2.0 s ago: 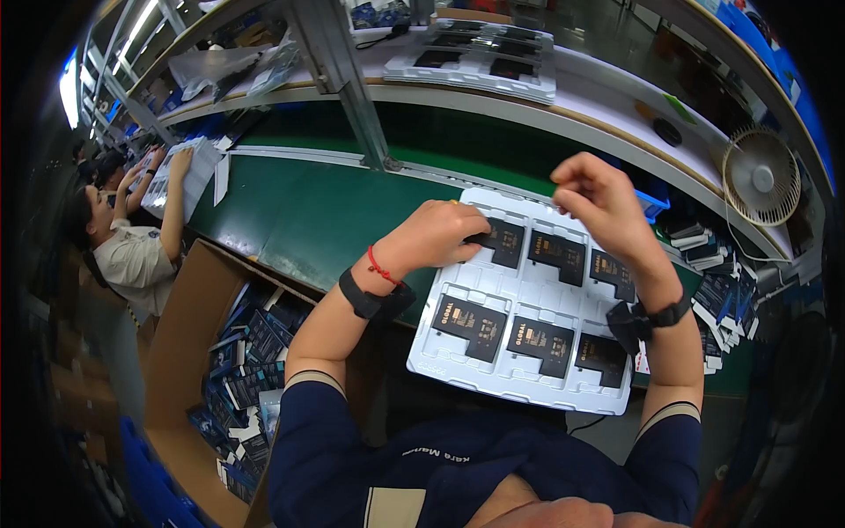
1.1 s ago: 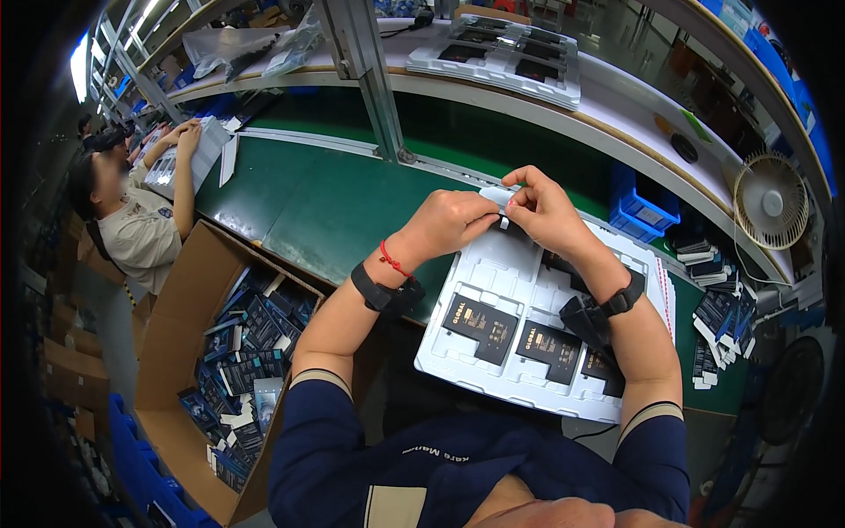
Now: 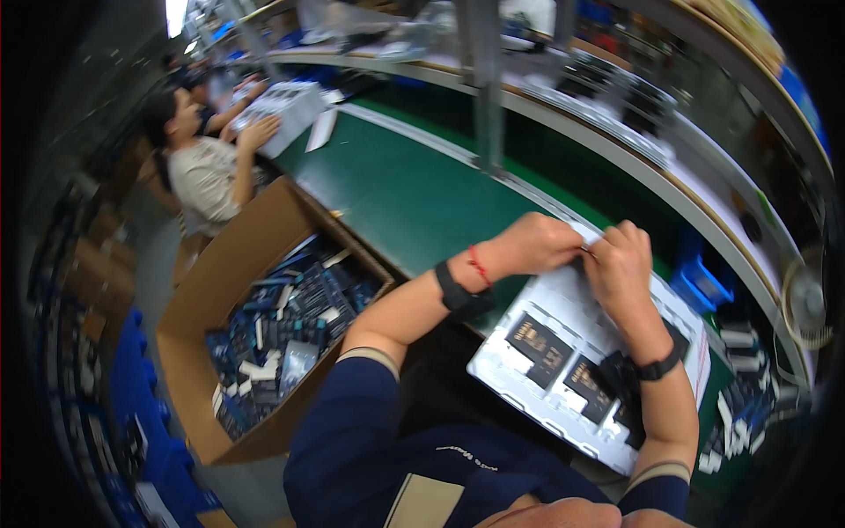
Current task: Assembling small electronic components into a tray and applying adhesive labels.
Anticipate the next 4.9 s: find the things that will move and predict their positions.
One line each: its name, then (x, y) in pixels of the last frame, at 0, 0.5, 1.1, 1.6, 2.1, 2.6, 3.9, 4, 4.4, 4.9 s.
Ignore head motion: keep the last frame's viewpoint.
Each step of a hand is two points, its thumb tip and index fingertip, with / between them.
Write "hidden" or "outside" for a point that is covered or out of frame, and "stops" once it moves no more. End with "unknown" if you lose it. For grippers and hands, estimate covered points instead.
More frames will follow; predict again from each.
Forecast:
black phone battery: (584, 252) (579, 265) (590, 291) stops
black phone battery: (622, 310) (622, 310) (622, 310) (622, 310) (622, 310) (635, 316) (640, 298) (640, 297) (635, 291) (631, 288)
left hand: (574, 253)/(574, 248) (572, 263)/(572, 257) (542, 262)/(544, 249) (544, 272)/(543, 258) (567, 288)/(575, 275) (614, 316)/(625, 306) (620, 282)/(622, 277) stops
right hand: (589, 255)/(596, 256) (588, 271)/(599, 243) (742, 332)/(746, 334) (680, 386)/(689, 380) (694, 387)/(694, 387) (700, 386)/(700, 390) (644, 278)/(644, 257) (643, 277)/(643, 257) (636, 273)/(638, 248) (634, 279)/(638, 244)

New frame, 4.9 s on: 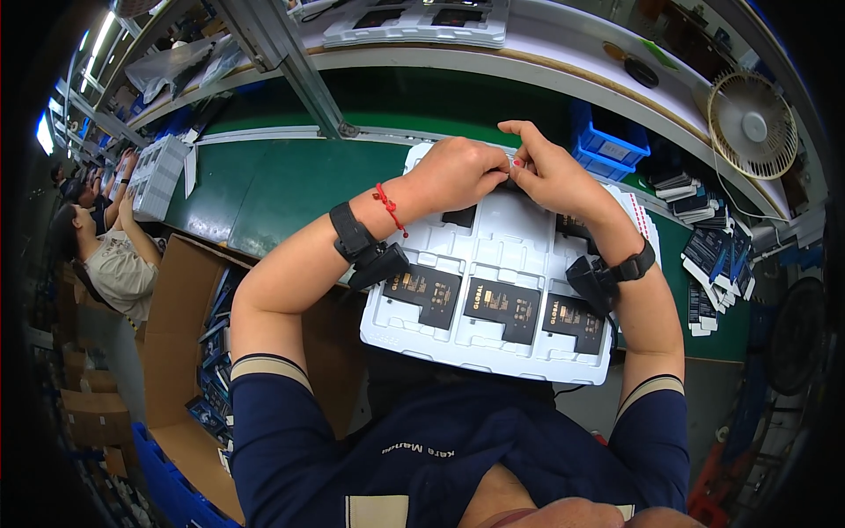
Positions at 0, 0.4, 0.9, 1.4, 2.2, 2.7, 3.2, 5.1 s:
black phone battery: (514, 183) (511, 182) (512, 188) (515, 230) (581, 221) stops
small red sticker: (516, 162) hidden hidden hidden (509, 209) stops
right hand: (513, 174)/(505, 135) (519, 174)/(521, 172) (518, 185)/(517, 178) (598, 216)/(605, 187) (590, 298)/(605, 257) (591, 311)/(600, 276) (656, 271)/(661, 266) (632, 263)/(634, 260)

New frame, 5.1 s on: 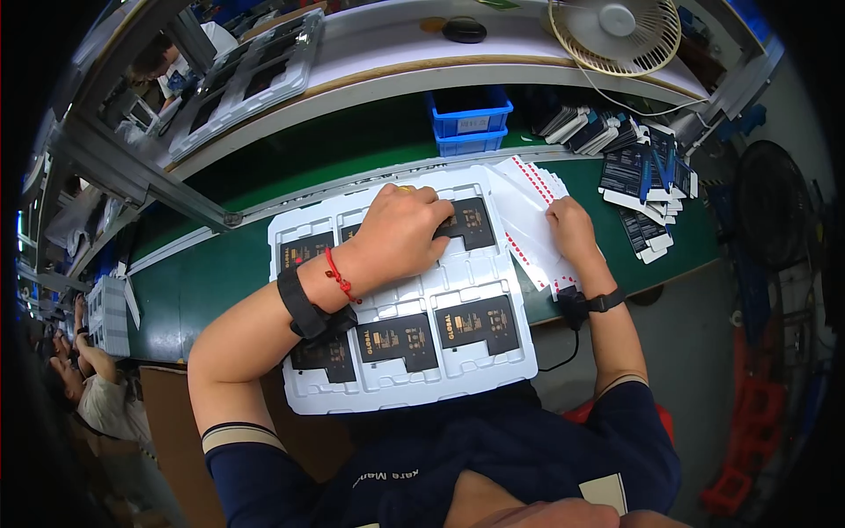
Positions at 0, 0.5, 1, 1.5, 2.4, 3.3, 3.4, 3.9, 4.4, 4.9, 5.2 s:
black phone battery: (466, 223) (471, 198) (458, 194) (442, 189) (439, 193) (454, 218) stops
black phone battery: (477, 325) (477, 325) (477, 325) (477, 325) (477, 325) (477, 325) (477, 325) (495, 316) (495, 306) (469, 302) (465, 302)
small red sticker: (549, 211) (555, 185) (448, 167) (438, 176) hidden (443, 220) stops
small red sticker: hidden hidden hidden hidden hidden hidden hidden (556, 214) (519, 266) (460, 295) (456, 295)
left hand: (439, 240)/(443, 219) (441, 213)/(436, 210) (432, 199)/(429, 196) (433, 198)/(428, 197) (433, 201)/(429, 197) (427, 289)/(437, 260) (431, 313)/(440, 287) (467, 338)/(464, 319) (457, 318)/(450, 322) (454, 313)/(449, 308) (454, 312)/(446, 309)
right hand: (551, 217)/(552, 214) (557, 187)/(559, 184) (448, 171)/(442, 156) (436, 185)/(424, 160) (448, 195)/(449, 187) (550, 220)/(558, 214) (550, 220)/(556, 214) (557, 216)/(559, 215) (533, 261)/(535, 257) (474, 298)/(463, 274) (473, 298)/(460, 268)

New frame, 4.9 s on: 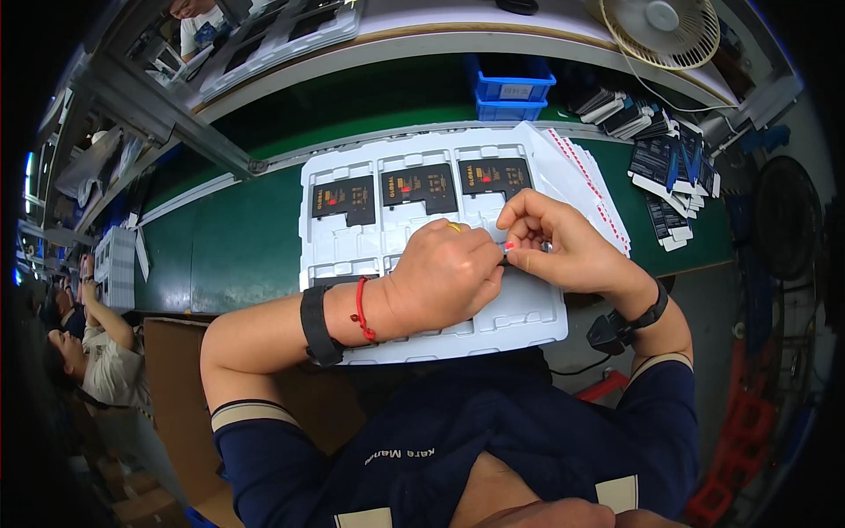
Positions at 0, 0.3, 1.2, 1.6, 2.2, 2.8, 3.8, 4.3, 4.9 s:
black phone battery: (510, 260) (506, 260) (504, 261) (504, 262) (516, 279) (504, 286) stops
black phone battery: hidden hidden hidden hidden hidden (448, 282) (454, 292) (450, 287) (421, 270)
small red sticker: (510, 246) (506, 246) (504, 244) (502, 260) (500, 283) hidden (504, 285) stops
small red sticker: hidden hidden hidden hidden hidden hidden (449, 222) (436, 220) (420, 253)
left hand: (490, 272)/(487, 266) (490, 271)/(483, 267) (489, 269)/(483, 267) (486, 278)/(486, 271) (471, 309)/(487, 281) (411, 313)/(414, 292) (406, 302)/(402, 297) (407, 308)/(401, 307) (403, 286)/(398, 283)
right hand: (512, 258)/(504, 232) (511, 258)/(501, 226) (520, 264)/(523, 249) (510, 278)/(511, 257) (583, 186)/(587, 185) (596, 177)/(599, 178) (451, 232)/(434, 205) (438, 230)/(424, 208) (422, 262)/(409, 241)

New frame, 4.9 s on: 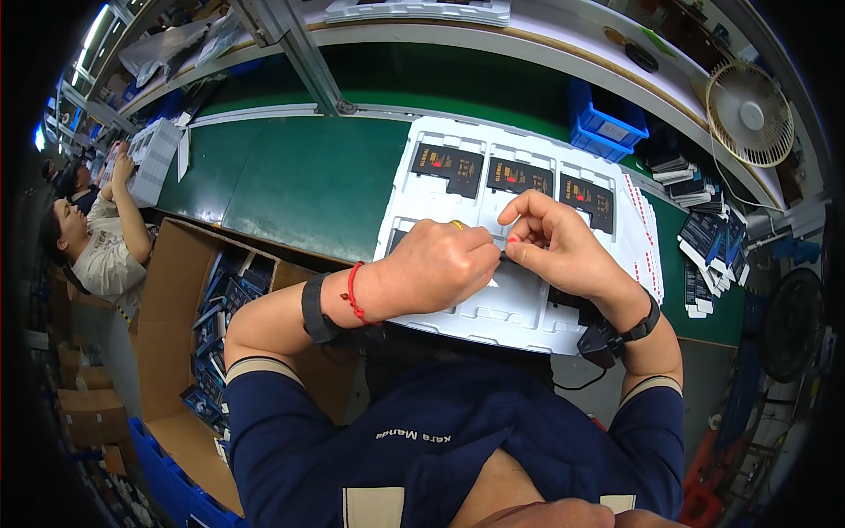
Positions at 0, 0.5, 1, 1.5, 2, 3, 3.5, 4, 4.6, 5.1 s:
black phone battery: (506, 256) (504, 258) (503, 259) (510, 279) stops
black phone battery: (399, 242) (399, 242) (399, 242) (399, 242) (399, 242) (439, 265) (448, 260) (442, 244) (430, 235) (423, 241)
small red sticker: (512, 240) (512, 239) (507, 242) (493, 276) stops
small red sticker: hidden hidden hidden hidden hidden (651, 205) (509, 212) (428, 216) (432, 219) (422, 224)
left hand: (482, 266)/(481, 261) (485, 263)/(486, 257) (485, 263)/(481, 258) (468, 297)/(485, 280) (449, 279)/(469, 253) (403, 274)/(410, 260) (407, 268)/(407, 257) (404, 248)/(403, 240) stops
right hand: (512, 249)/(505, 226) (510, 253)/(505, 225) (519, 266)/(523, 264) (550, 288)/(563, 229) (637, 241)/(644, 235) (652, 208)/(655, 208) (511, 217)/(518, 216) (423, 226)/(424, 207) (426, 234)/(426, 210) (429, 247)/(435, 244)

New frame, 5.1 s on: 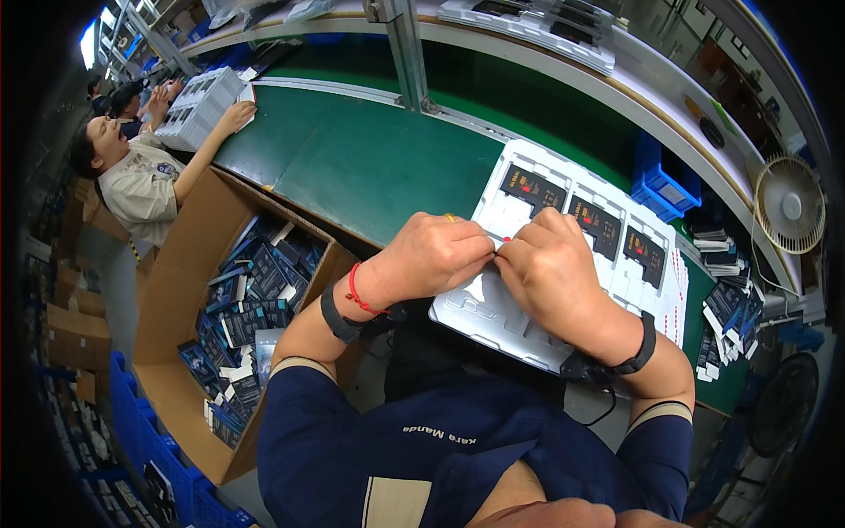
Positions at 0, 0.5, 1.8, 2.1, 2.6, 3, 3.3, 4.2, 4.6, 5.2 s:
black phone battery: (495, 257) (494, 264) (501, 278) stops
small red sticker: (506, 242) hidden (493, 276) stops
left hand: (481, 257)/(482, 250) (476, 274)/(481, 266) (477, 235)/(473, 222) (473, 238)/(466, 221) (472, 238)/(472, 220) stops
right hand: (508, 265)/(516, 264) (508, 297)/(512, 260) (639, 299)/(641, 282) (619, 315)/(645, 297) (635, 307)/(655, 286) (636, 308)/(656, 289) (635, 306)/(654, 288) (640, 317)/(654, 306) (640, 310)/(650, 295) (644, 312)/(652, 297)

